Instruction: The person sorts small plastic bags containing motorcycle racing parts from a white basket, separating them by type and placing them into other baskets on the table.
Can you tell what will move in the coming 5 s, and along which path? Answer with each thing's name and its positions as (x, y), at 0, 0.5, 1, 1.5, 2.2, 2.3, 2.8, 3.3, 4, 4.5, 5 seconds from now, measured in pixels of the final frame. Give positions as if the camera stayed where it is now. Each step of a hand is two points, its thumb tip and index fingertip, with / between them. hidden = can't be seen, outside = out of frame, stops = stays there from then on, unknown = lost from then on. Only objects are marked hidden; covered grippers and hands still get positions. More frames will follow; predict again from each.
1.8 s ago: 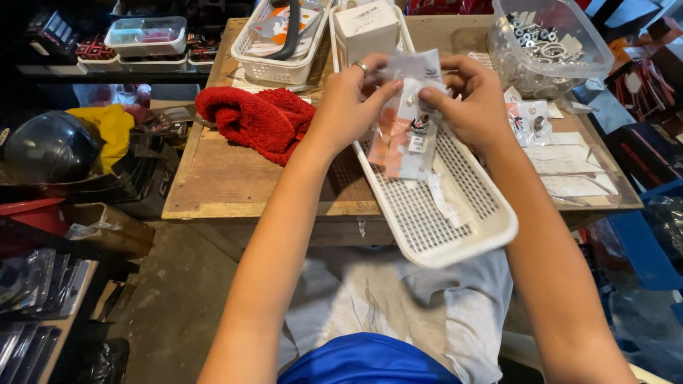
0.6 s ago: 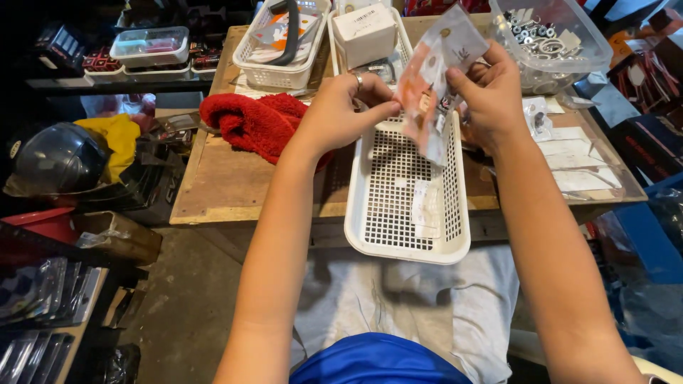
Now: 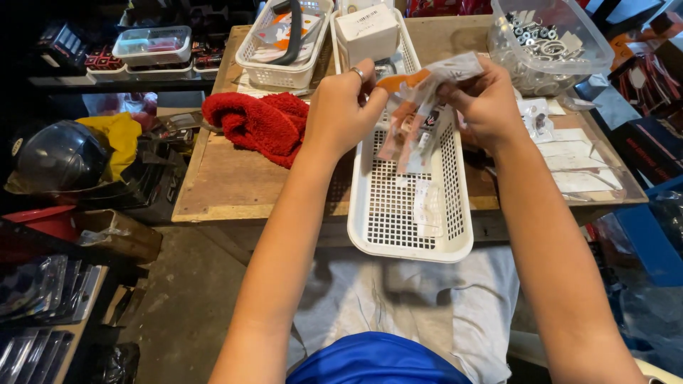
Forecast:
bunch of white and orange plastic parts bags: (418, 107) (420, 114) (414, 114) (413, 109) (433, 100) (430, 102) (423, 103) (420, 111) (417, 115) stops
left hand: (377, 91)/(371, 94) (388, 96)/(385, 111) (386, 93)/(380, 104) (386, 88)/(383, 96) (396, 109)/(398, 103) (395, 114)/(400, 107) (399, 96)/(398, 95) (400, 102)/(393, 115) (396, 100)/(398, 93) (394, 102)/(401, 90) (396, 101)/(399, 95)
right hand: (441, 95)/(445, 73) (433, 102)/(435, 87) (436, 98)/(440, 79) (438, 97)/(438, 74) (447, 86)/(456, 58) (446, 86)/(457, 59) (438, 95)/(446, 64) (433, 99)/(449, 61) (420, 106)/(434, 85) (423, 100)/(438, 91) (424, 96)/(439, 84)

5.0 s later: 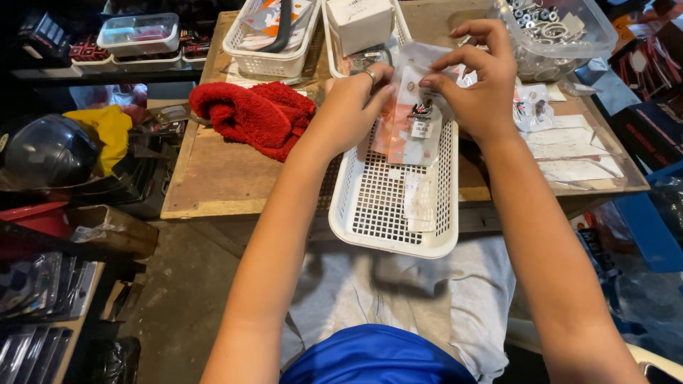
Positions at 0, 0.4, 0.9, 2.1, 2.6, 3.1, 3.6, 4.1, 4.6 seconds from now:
bunch of white and orange plastic parts bags: (413, 105) (413, 104) (414, 100) (416, 85) (418, 86) stops
left hand: (390, 90)/(394, 83) (387, 92)/(393, 78) (384, 80)/(389, 62) (393, 80)/(386, 51) (386, 77)/(393, 60) (386, 74)/(396, 62) (383, 71)/(397, 65) (391, 75)/(400, 69) (393, 78)/(399, 72)
right hand: (420, 84)/(435, 70) (422, 74)/(442, 69) (416, 76)/(445, 52) (439, 57)/(452, 60) (441, 53)/(454, 54) (442, 52)/(455, 54) (442, 51)/(455, 54) (444, 47)/(456, 54) (452, 44)/(459, 51)

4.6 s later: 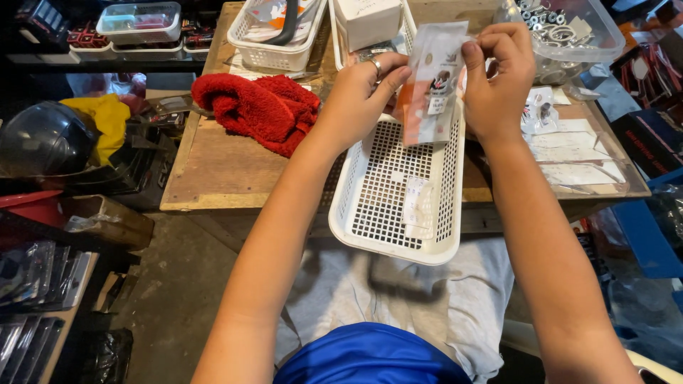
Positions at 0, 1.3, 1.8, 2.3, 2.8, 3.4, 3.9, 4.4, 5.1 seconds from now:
bunch of white and orange plastic parts bags: (432, 84) (427, 84) (423, 83) (419, 86) (414, 92) (418, 94) (423, 91) stops
left hand: (404, 75)/(410, 68) (390, 75)/(400, 57) (390, 62)/(395, 49) (390, 58)/(395, 52) (383, 56)/(387, 43) (389, 60)/(397, 52) (394, 78)/(393, 83) (391, 79)/(394, 50) (395, 75)/(400, 73)
right hand: (465, 42)/(471, 49) (453, 53)/(448, 62) (448, 57)/(449, 70) (446, 59)/(445, 74) (440, 66)/(443, 85) (445, 64)/(450, 85) (449, 59)/(452, 78) (447, 61)/(453, 82) (448, 60)/(452, 85)

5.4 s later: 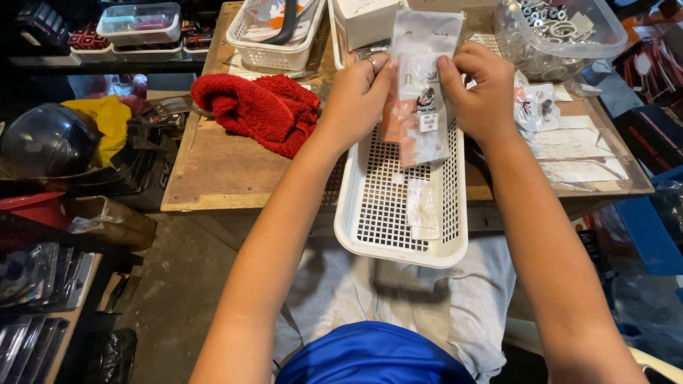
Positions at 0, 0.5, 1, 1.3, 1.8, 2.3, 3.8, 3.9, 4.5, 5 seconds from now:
bunch of white and orange plastic parts bags: (420, 89) (422, 85) (418, 85) (418, 86) (411, 99) (411, 98) (424, 83) (430, 73) (418, 81) (415, 88)
left hand: (391, 67)/(399, 82) (405, 91)/(399, 68) (400, 88)/(392, 59) (400, 89)/(389, 52) (395, 91)/(392, 66) (391, 93)/(390, 75) (418, 112)/(399, 65) (415, 129)/(400, 62) (410, 113)/(404, 23) (398, 86)/(377, 13)
right hand: (440, 62)/(446, 77) (441, 62)/(450, 78) (421, 91)/(431, 80) (427, 90)/(431, 82) (420, 100)/(428, 90) (420, 101)/(436, 86) (438, 75)/(443, 72) (444, 68)/(450, 65) (420, 102)/(430, 65) (437, 78)/(448, 36)

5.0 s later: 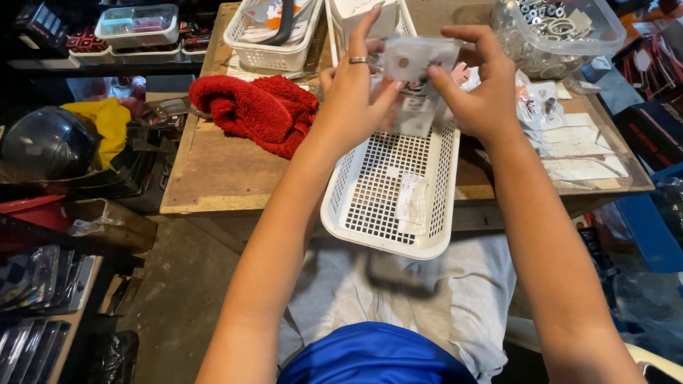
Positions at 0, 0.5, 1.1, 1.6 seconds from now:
left hand: (397, 84)/(375, 11) (396, 83)/(390, 53) (407, 118)/(392, 55) (402, 114)/(390, 63)
right hand: (436, 76)/(447, 34) (436, 74)/(460, 27) (433, 82)/(442, 72) (602, 61)/(621, 43)

